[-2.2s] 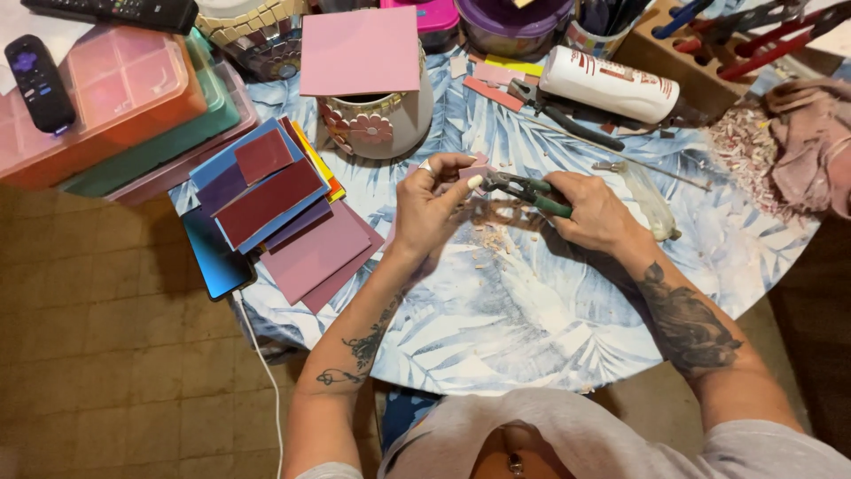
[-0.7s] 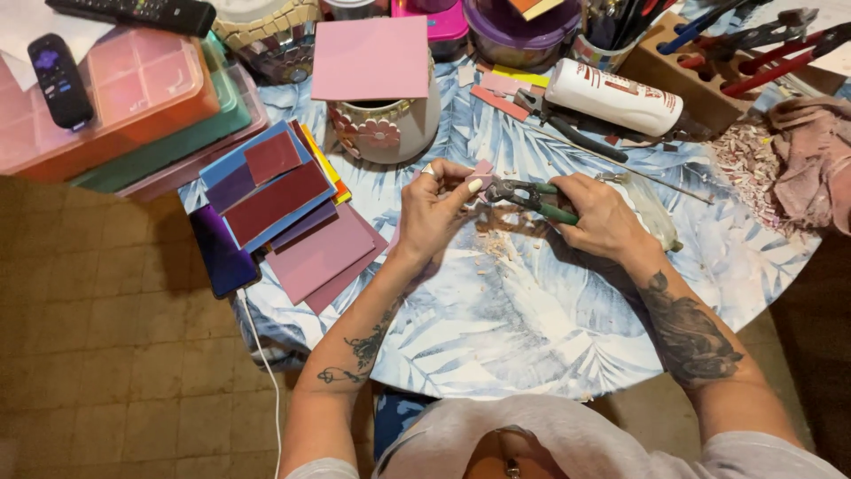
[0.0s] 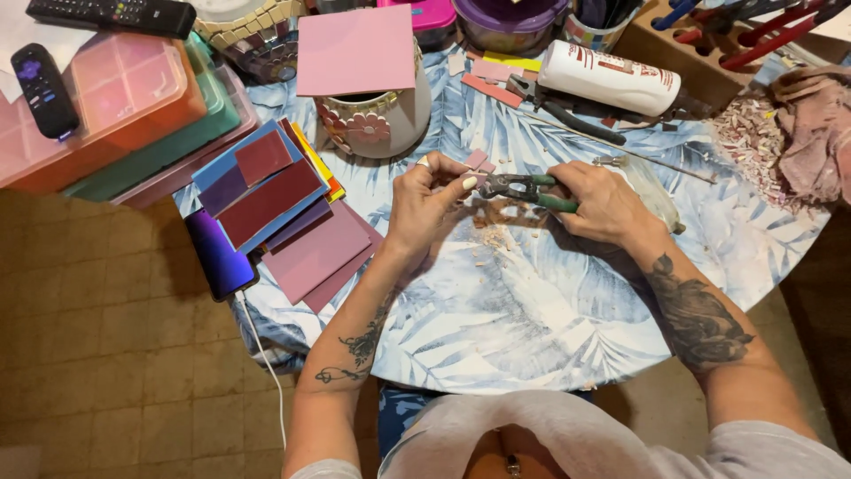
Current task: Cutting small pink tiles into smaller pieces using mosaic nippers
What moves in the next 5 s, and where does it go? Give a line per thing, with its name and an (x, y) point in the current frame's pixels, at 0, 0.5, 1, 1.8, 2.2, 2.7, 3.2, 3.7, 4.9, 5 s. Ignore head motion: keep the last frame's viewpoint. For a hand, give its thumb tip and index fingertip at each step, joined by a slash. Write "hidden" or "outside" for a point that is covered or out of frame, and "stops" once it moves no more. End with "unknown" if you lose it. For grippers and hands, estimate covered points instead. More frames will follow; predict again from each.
right hand: (549, 206)/(548, 179) (555, 209)/(548, 174) (553, 209)/(547, 178) (546, 212)/(542, 178) (544, 211)/(540, 180) (544, 211)/(540, 184) (545, 207)/(559, 196) (546, 219)/(538, 180) stops

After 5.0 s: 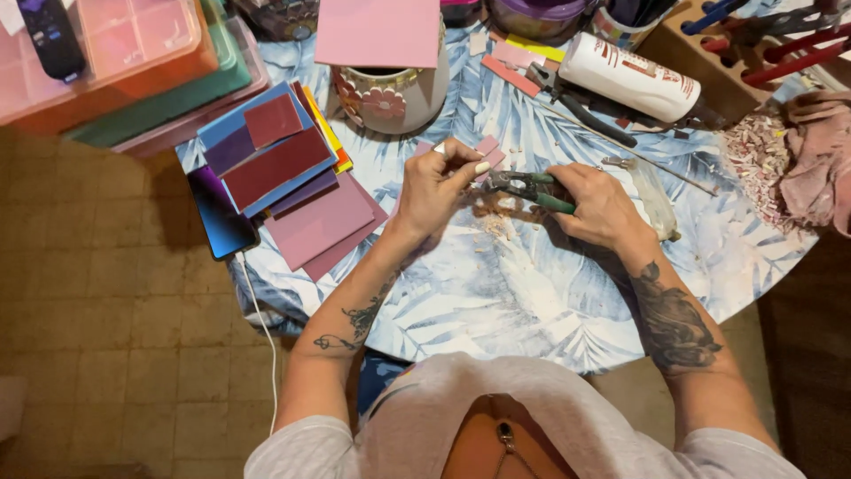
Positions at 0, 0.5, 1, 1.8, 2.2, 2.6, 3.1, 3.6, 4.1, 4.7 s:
small pink tile piece: (485, 166) (487, 177) (492, 169) (491, 169) (497, 174) stops
left hand: (484, 166)/(482, 160) (488, 169)/(486, 166) (482, 170)/(480, 181) (486, 170)/(481, 186) stops
right hand: (547, 211)/(547, 175) (550, 212)/(547, 182) (554, 210)/(554, 187) (554, 201)/(558, 175) (558, 209)/(556, 174) (558, 204)/(568, 191) (557, 204)/(568, 192) (557, 204)/(569, 195) (558, 207)/(556, 175) (556, 205)/(559, 184)

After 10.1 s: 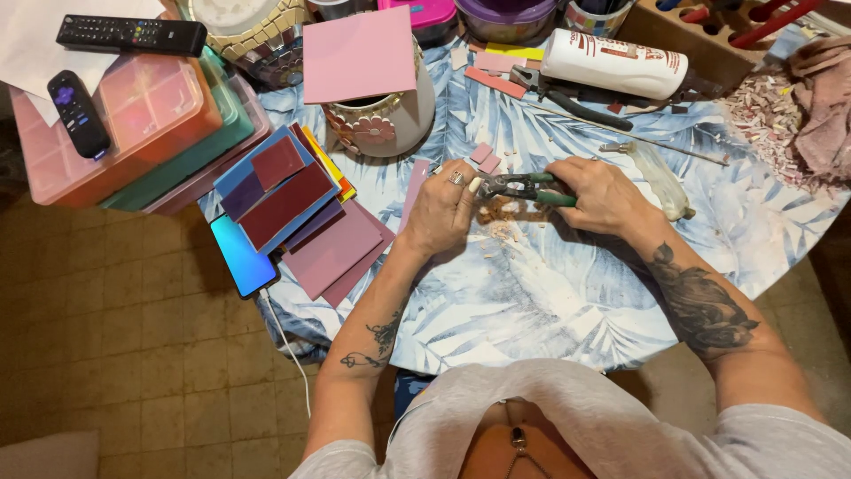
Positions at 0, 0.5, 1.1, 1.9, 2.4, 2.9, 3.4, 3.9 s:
green-handled mosaic nippers: (527, 188) (526, 186) (525, 187) (562, 152) (557, 128) (533, 119) (525, 136) (527, 158)
small pink tile piece: (480, 184) (476, 183) (478, 185) (463, 166) (464, 162) (469, 161) (455, 153) (456, 153)
left hand: (475, 182)/(474, 191) (473, 181)/(471, 192) (474, 184)/(471, 193) (460, 159)/(469, 175) (462, 166)/(478, 163) (477, 177)/(479, 160) (464, 170)/(464, 148) (447, 154)/(452, 147)
right hand: (548, 199)/(548, 177) (545, 199)/(546, 176) (547, 201)/(548, 181) (553, 186)/(547, 174) (522, 170)/(523, 155) (527, 168)/(526, 153) (528, 175)/(528, 158) (553, 184)/(542, 151)

